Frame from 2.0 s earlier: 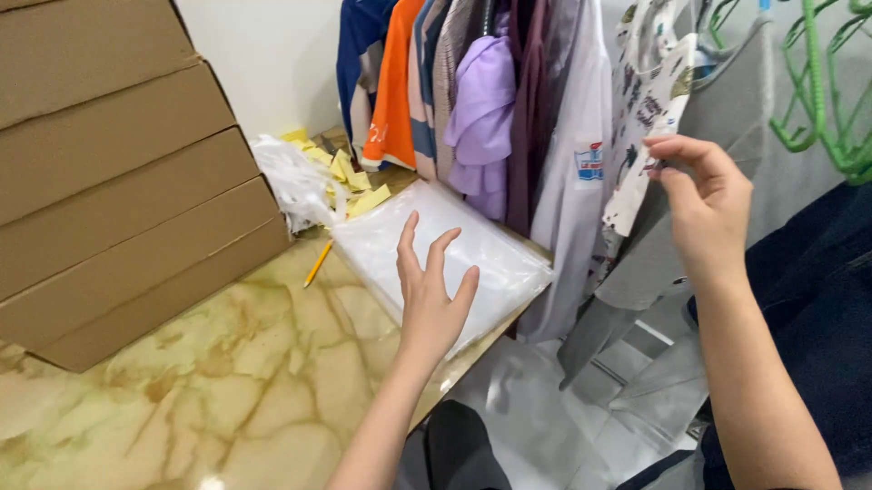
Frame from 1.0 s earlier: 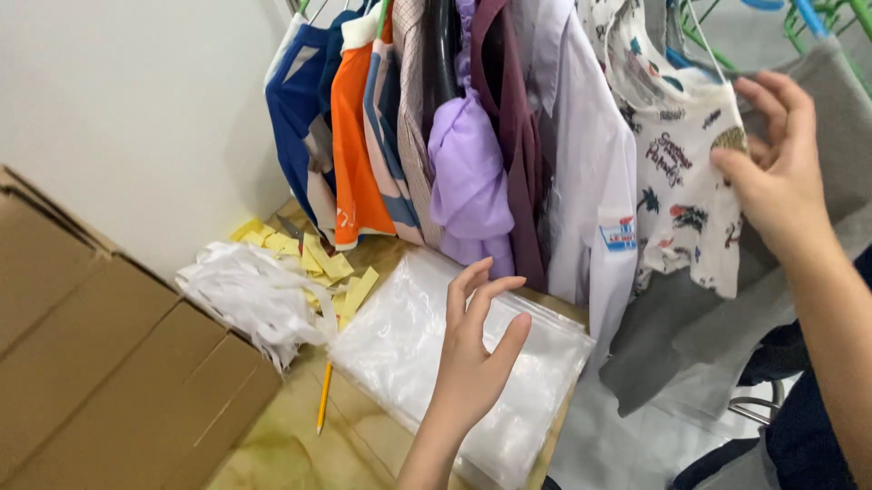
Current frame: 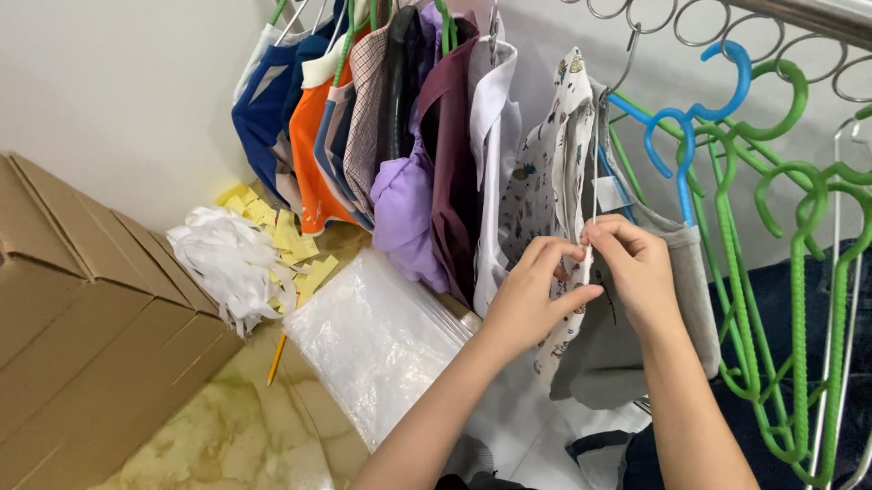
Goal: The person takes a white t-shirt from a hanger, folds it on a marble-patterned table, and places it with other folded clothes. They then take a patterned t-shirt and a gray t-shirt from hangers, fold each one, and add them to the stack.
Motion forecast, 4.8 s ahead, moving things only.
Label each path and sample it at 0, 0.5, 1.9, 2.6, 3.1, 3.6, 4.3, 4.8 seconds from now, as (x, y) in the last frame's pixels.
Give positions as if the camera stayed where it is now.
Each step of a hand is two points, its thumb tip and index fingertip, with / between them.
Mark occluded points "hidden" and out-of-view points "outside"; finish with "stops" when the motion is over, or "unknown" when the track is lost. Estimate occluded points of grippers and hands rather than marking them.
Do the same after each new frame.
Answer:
white patterned t-shirt: (559, 218) (556, 205) (595, 424) outside outside outside outside outside
thin wire hanger: (597, 157) (597, 164) (608, 219) stops
left hand: (597, 293)/(579, 261) (586, 313)/(569, 300) (633, 390)/(629, 388) (580, 477)/(631, 442) outside (566, 445)/(569, 445) (539, 425)/(544, 433) (574, 483)/(588, 482)
right hand: (591, 228)/(583, 246) (592, 232)/(584, 247) (627, 381)/(649, 358) outside outside outside outside outside

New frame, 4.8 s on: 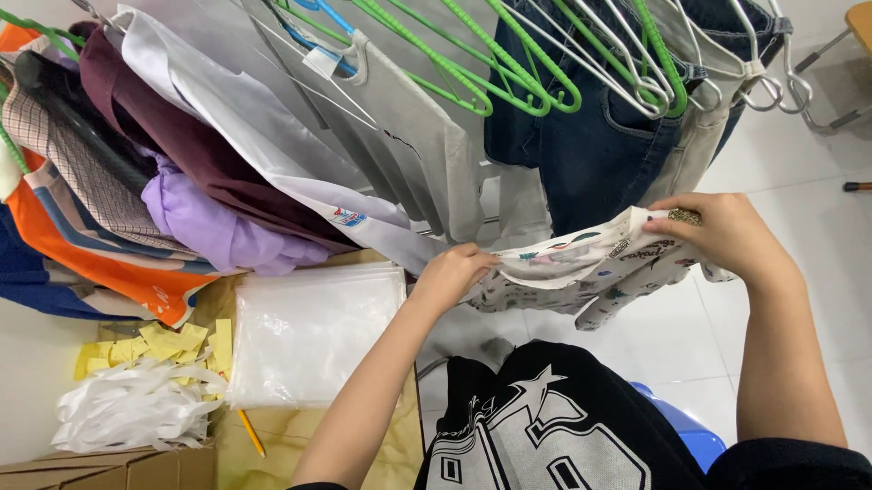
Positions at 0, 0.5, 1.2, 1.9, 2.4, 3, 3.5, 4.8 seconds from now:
white patterned t-shirt: (586, 269) (564, 264) (532, 253) (445, 252) (386, 323) outside outside outside
left hand: (490, 270)/(498, 261) (454, 240)/(460, 240) (511, 205)/(512, 210) (444, 244)/(435, 235) (382, 318)/(378, 295) outside outside outside
right hand: (646, 224)/(648, 221) (647, 229)/(660, 252) (550, 212)/(546, 220) (451, 240)/(444, 249) (377, 309)/(348, 285) outside outside outside

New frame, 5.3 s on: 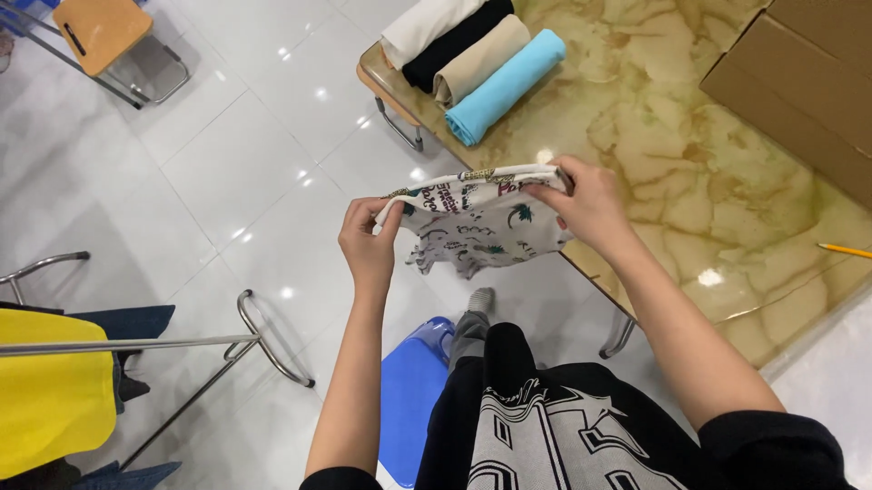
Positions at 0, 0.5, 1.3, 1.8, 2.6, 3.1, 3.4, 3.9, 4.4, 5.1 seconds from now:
white patterned t-shirt: (477, 220) (488, 226) (593, 144) (614, 102) (600, 129) (604, 131) (607, 131) (608, 134) (598, 137) (593, 151)
left hand: (398, 205)/(395, 205) (407, 202)/(402, 202) (504, 91)/(502, 86) (559, 11)/(553, 9) (571, 64)/(580, 32) (586, 65)/(589, 59) (609, 78)/(615, 65) (598, 115)/(612, 70) (565, 121)/(580, 94) (564, 125)/(577, 109)
right hand: (527, 188)/(541, 175) (538, 178)/(543, 175) (653, 84)/(659, 80) (707, 12)/(726, 13) (646, 54)/(668, 27) (577, 75)/(582, 64) (643, 58)/(622, 64) (628, 80)/(643, 72) (648, 103)/(665, 82) (625, 93)/(633, 92)

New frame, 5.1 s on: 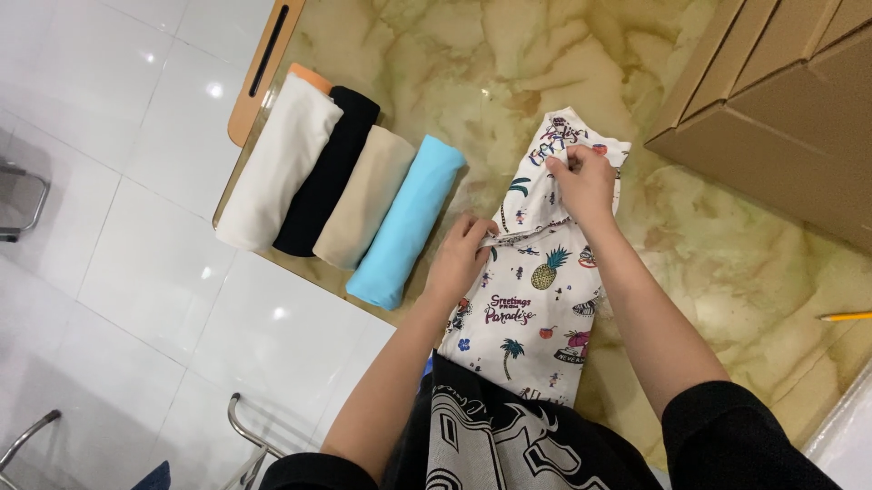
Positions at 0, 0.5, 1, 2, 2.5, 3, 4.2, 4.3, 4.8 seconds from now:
white patterned t-shirt: (531, 265) (532, 263) (547, 269) (528, 281) (516, 306) (508, 318) (515, 322) (515, 312) (518, 310)
left hand: (487, 249)/(496, 231) (493, 209)/(508, 194) (556, 157)/(544, 104) (505, 209)/(518, 173) (486, 246)/(489, 237) (472, 248)/(479, 205) (455, 300)/(465, 289) (462, 302)/(470, 282) (456, 306)/(458, 264)
right hand: (548, 162)/(557, 157) (594, 135)/(604, 113) (594, 156)/(615, 136) (579, 204)/(588, 165) (554, 263)/(553, 242) (551, 253)/(550, 235) (524, 268)/(534, 243) (536, 249)/(551, 221) (541, 264)/(554, 248)

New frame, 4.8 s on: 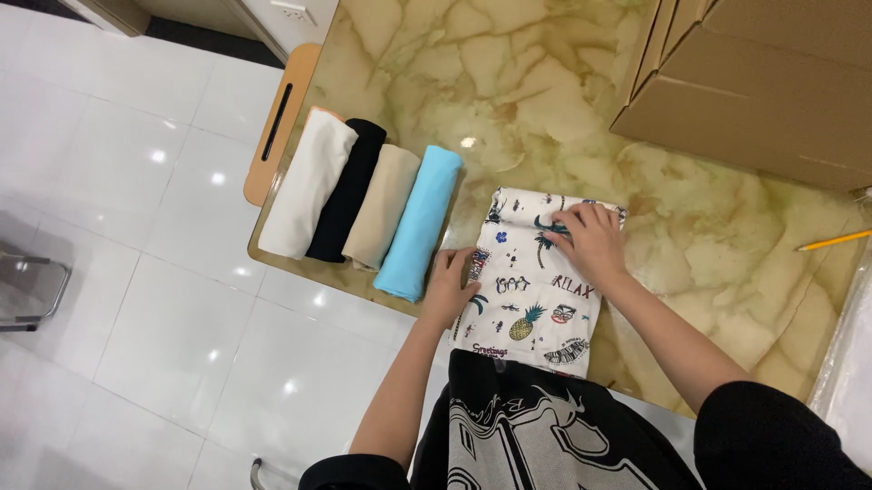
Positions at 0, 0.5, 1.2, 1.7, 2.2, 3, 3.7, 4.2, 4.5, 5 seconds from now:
white patterned t-shirt: (534, 279) (533, 272) (531, 285) (524, 295) (524, 304) (522, 309) (534, 258) (533, 268) (538, 287) (370, 210)
left hand: (478, 286)/(474, 248) (482, 292)/(470, 249) (482, 293)/(481, 266) (485, 277)/(472, 277) (474, 281)/(469, 273) (485, 290)/(469, 291) (478, 272)/(468, 284) (528, 271)/(509, 236) (501, 304)/(488, 269) (358, 268)/(332, 260)
right hand: (546, 235)/(555, 218) (541, 215)/(551, 189) (530, 243)/(540, 222) (517, 288)/(523, 274) (535, 295)/(546, 261) (508, 290)/(511, 262) (557, 284)/(559, 262) (563, 281)/(564, 256) (570, 306)/(576, 279) (404, 187)/(404, 155)

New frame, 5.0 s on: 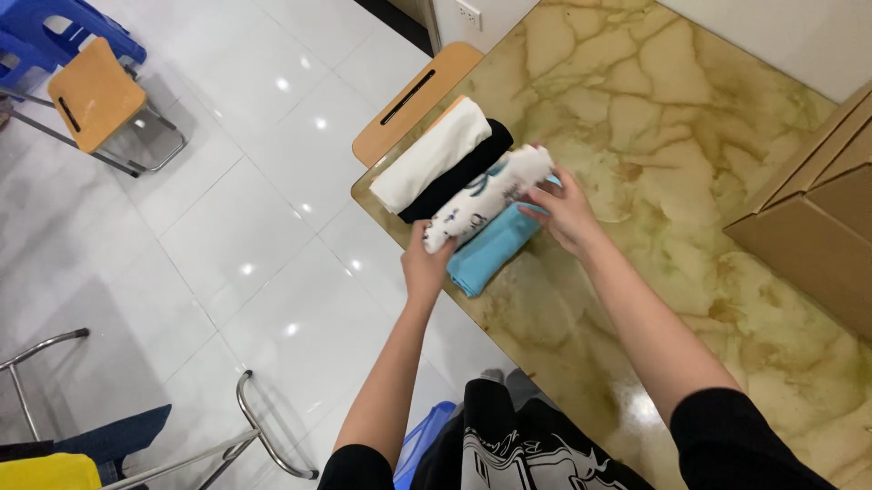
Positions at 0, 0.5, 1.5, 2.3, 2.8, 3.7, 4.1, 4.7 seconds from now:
white patterned t-shirt: (486, 197) (469, 181) (469, 181) (469, 181) (469, 181) hidden hidden hidden
left hand: (456, 240)/(436, 224) (506, 239)/(488, 239) (733, 477)/(768, 441) outside/(790, 469) (764, 489)/(786, 459) outside/(816, 485) outside unknown
right hand: (527, 190)/(539, 164) (676, 336)/(669, 339) outside unknown

